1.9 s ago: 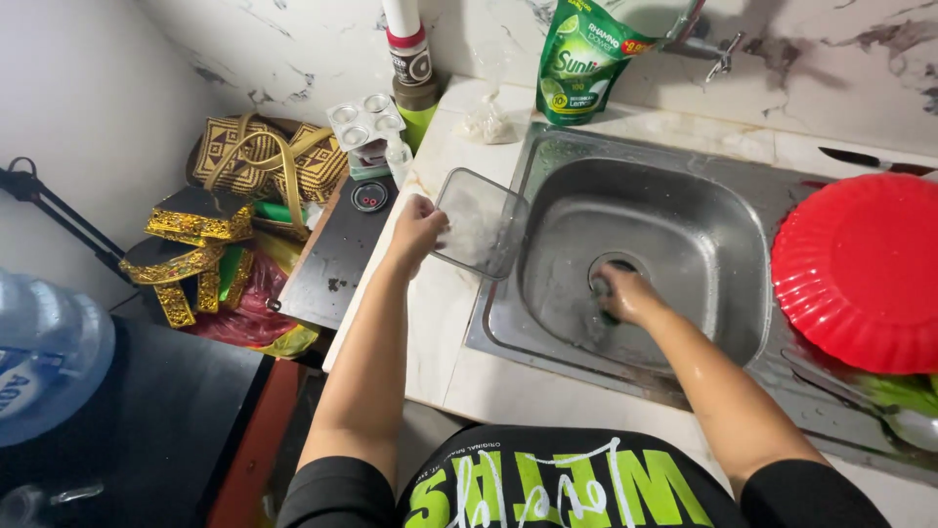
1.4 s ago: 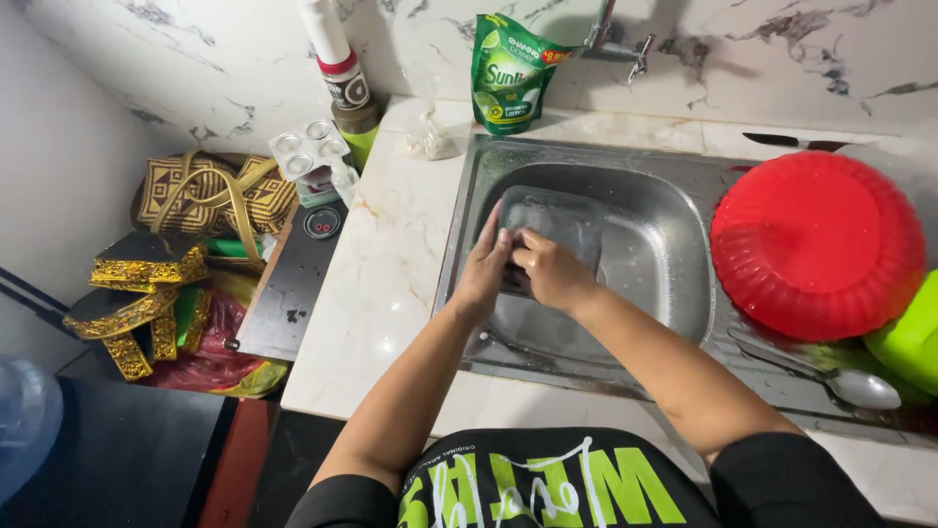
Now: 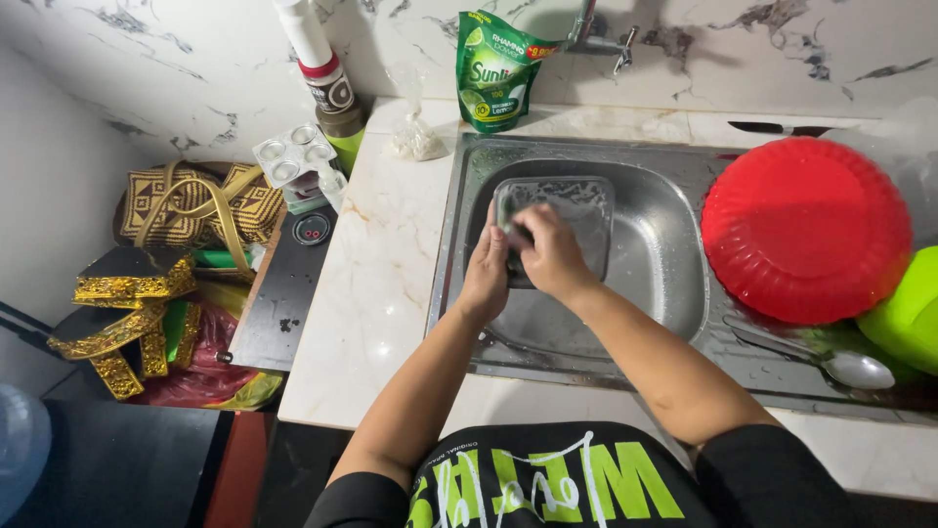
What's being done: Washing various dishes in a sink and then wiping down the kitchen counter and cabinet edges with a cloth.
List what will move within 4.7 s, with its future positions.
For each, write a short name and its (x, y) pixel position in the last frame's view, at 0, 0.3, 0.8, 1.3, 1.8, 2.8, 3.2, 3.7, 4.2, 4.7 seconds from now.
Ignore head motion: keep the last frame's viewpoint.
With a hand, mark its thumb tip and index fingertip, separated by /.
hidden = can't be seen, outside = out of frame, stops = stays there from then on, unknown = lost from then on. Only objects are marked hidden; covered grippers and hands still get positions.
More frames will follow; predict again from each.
clear square plastic container: (554, 230) (539, 222) (556, 189) (547, 212) (542, 217) (564, 243) (561, 239) (552, 251) stops
green scouring sponge: (516, 235) (541, 242) (546, 245) (551, 248) (557, 250) (541, 276) (612, 199) (568, 201) (567, 184) (534, 195)
left hand: (495, 228)/(498, 200) (497, 225)/(478, 191) (539, 230)/(497, 179) (516, 213)/(505, 192) (502, 224)/(505, 209) (532, 240)/(506, 201) (542, 230)/(548, 237) (529, 225)/(535, 233) (515, 212)/(527, 217) (523, 213)/(533, 205)
right hand: (514, 233)/(517, 221) (546, 255)/(538, 243) (532, 252)/(538, 244) (531, 276)/(524, 266) (566, 259)/(552, 237) (544, 297)/(555, 278) (604, 206)/(620, 195) (579, 208)/(578, 197) (575, 193)/(573, 178) (542, 220)/(537, 195)

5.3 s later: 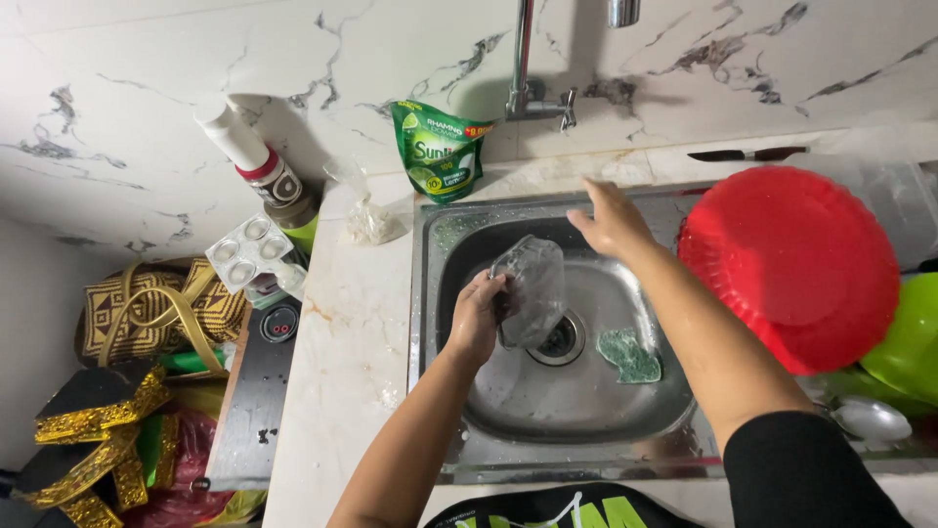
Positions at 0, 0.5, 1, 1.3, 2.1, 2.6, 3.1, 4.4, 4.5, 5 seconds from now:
clear square plastic container: (529, 290) (543, 254) (560, 244) (562, 259) (593, 244) (596, 247) (585, 275) (612, 260) (595, 265) (575, 287)
left hand: (499, 277)/(505, 284) (519, 250)/(536, 258) (555, 235)/(570, 242) (533, 225)/(551, 230) (596, 237)/(569, 203) (567, 234)/(541, 219) (542, 264)/(535, 250) (531, 303)/(552, 303) (537, 299)/(534, 288) (592, 366)/(604, 319)
right hand: (571, 214)/(586, 176) (554, 134)/(567, 101) (561, 209)/(558, 204) (550, 214)/(556, 204) (613, 200)/(599, 215) (651, 241)/(625, 228) (635, 262)/(603, 274) (653, 264)/(681, 243) (635, 268)/(650, 249) (562, 280)/(546, 276)

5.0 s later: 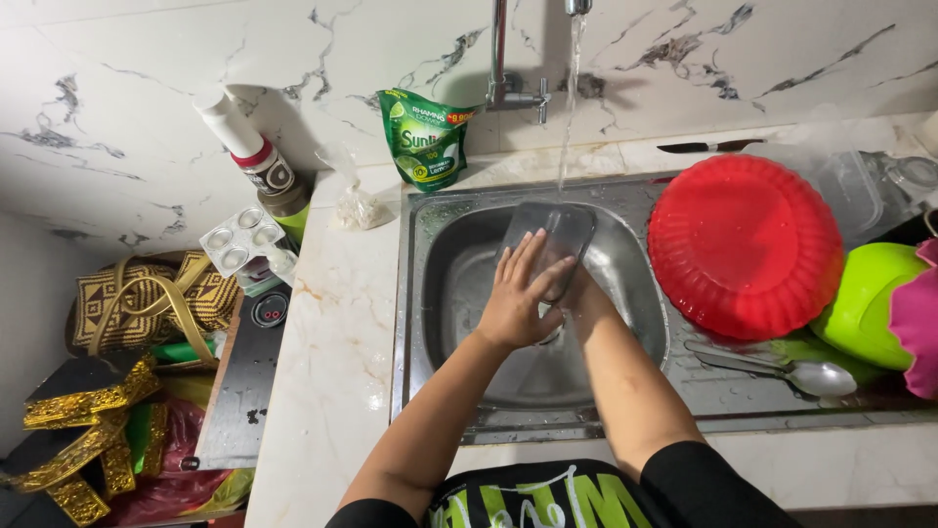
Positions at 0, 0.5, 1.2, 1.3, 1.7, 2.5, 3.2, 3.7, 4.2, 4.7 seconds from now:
clear square plastic container: (548, 246) (542, 226) (542, 204) (534, 209) (554, 207) (578, 165) (538, 163) stops
green scouring sponge: (596, 326) (596, 326) (596, 326) (596, 326) (596, 326) (596, 326) (596, 326) (596, 326) (464, 305) (478, 253)
left hand: (561, 310)/(570, 261) (508, 260)/(497, 243) (501, 249)/(497, 238) (486, 241)/(481, 236) (502, 208)/(504, 201) (520, 217)/(500, 184) (484, 244)/(481, 217) (428, 317)/(431, 297) (421, 326)/(426, 308) (421, 325)/(425, 308)
right hand: (536, 244)/(522, 241) (575, 238)/(579, 233) (572, 229)/(583, 216) (563, 226)/(578, 215) (585, 223)/(595, 209) (613, 166)/(625, 151) (548, 101)/(559, 70) (559, 243)/(577, 245) (488, 327)/(468, 312) (479, 280)/(480, 255)

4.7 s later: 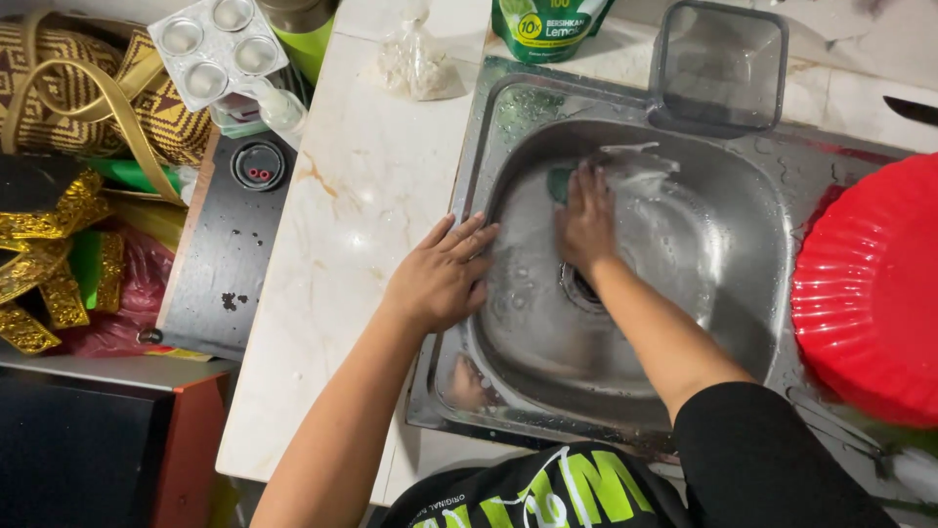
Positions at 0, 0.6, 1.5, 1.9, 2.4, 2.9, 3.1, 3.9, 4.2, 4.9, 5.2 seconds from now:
green scouring sponge: (569, 183) (643, 298) (566, 237) (556, 243) (516, 224) (565, 340) (519, 242) (639, 189) (599, 335) (563, 236) (516, 198)
left hand: (481, 288)/(487, 261) (482, 289)/(487, 262) (485, 289)/(491, 260) (486, 291)/(490, 262) (488, 292)/(493, 264) (486, 285)/(495, 248) (487, 278)/(504, 239) (484, 284)/(499, 232) stops
right hand: (553, 212)/(564, 177) (652, 319)/(660, 280) (582, 250)/(569, 234) (574, 238)/(570, 240) (533, 246)/(527, 231) (592, 368)/(570, 337) (527, 261)/(519, 236) (642, 217)/(640, 186) (621, 359)/(612, 345) (579, 258)/(563, 227) (518, 234)/(512, 206)

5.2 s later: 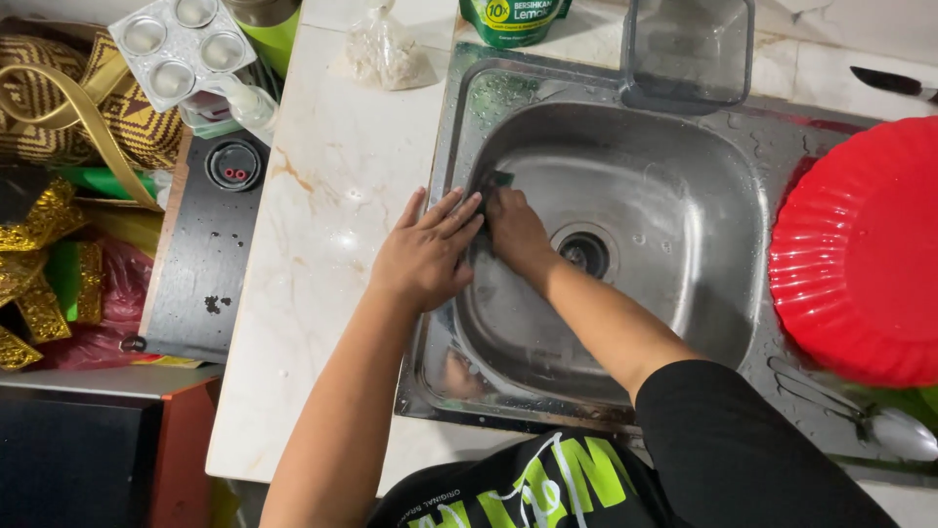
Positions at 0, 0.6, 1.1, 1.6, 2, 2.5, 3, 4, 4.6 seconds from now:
clear square plastic container: (686, 53) (686, 53) (686, 53) (686, 53) (686, 53) (585, 170) (713, 64) (719, 48) (719, 48)
green scouring sponge: (498, 186) (536, 315) (507, 240) (594, 230) (594, 230) (594, 230) (594, 230) (621, 224) (707, 183)
right hand: (503, 223)/(496, 195) (568, 335)/(539, 306) (526, 266)/(512, 236) outside (675, 65)/(696, 37) (596, 204)/(583, 129) (711, 96)/(766, 24) (616, 203)/(620, 185) (738, 130)/(704, 171)

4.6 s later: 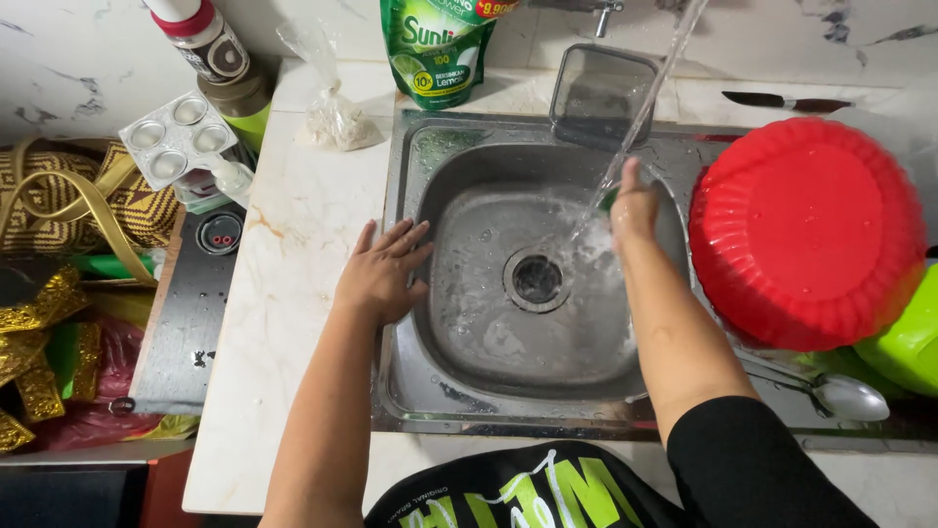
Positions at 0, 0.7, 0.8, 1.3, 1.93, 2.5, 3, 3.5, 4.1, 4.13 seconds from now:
clear square plastic container: (604, 98) (583, 229) (576, 232) (692, 135) (598, 97) (576, 96) (584, 86) stops
green scouring sponge: (610, 198) (659, 239) (672, 226) (763, 136) (669, 112) (609, 97) (569, 96) stops
left hand: (421, 290)/(428, 245) (419, 286)/(427, 242) (419, 287)/(427, 243) (422, 286)/(429, 243) (417, 289)/(427, 247) (419, 288)/(428, 246) (417, 287)/(424, 244) (421, 296)/(429, 249) (455, 264)/(462, 239) (476, 254)/(481, 232)
right hand: (635, 158)/(619, 195) (633, 227)/(634, 227) (630, 230)/(633, 212) (751, 137)/(743, 131) (658, 93)/(695, 78) (619, 59)/(639, 49) (589, 180)/(588, 199) (478, 227)/(478, 219) (603, 197)/(592, 202) (600, 194)/(590, 198)

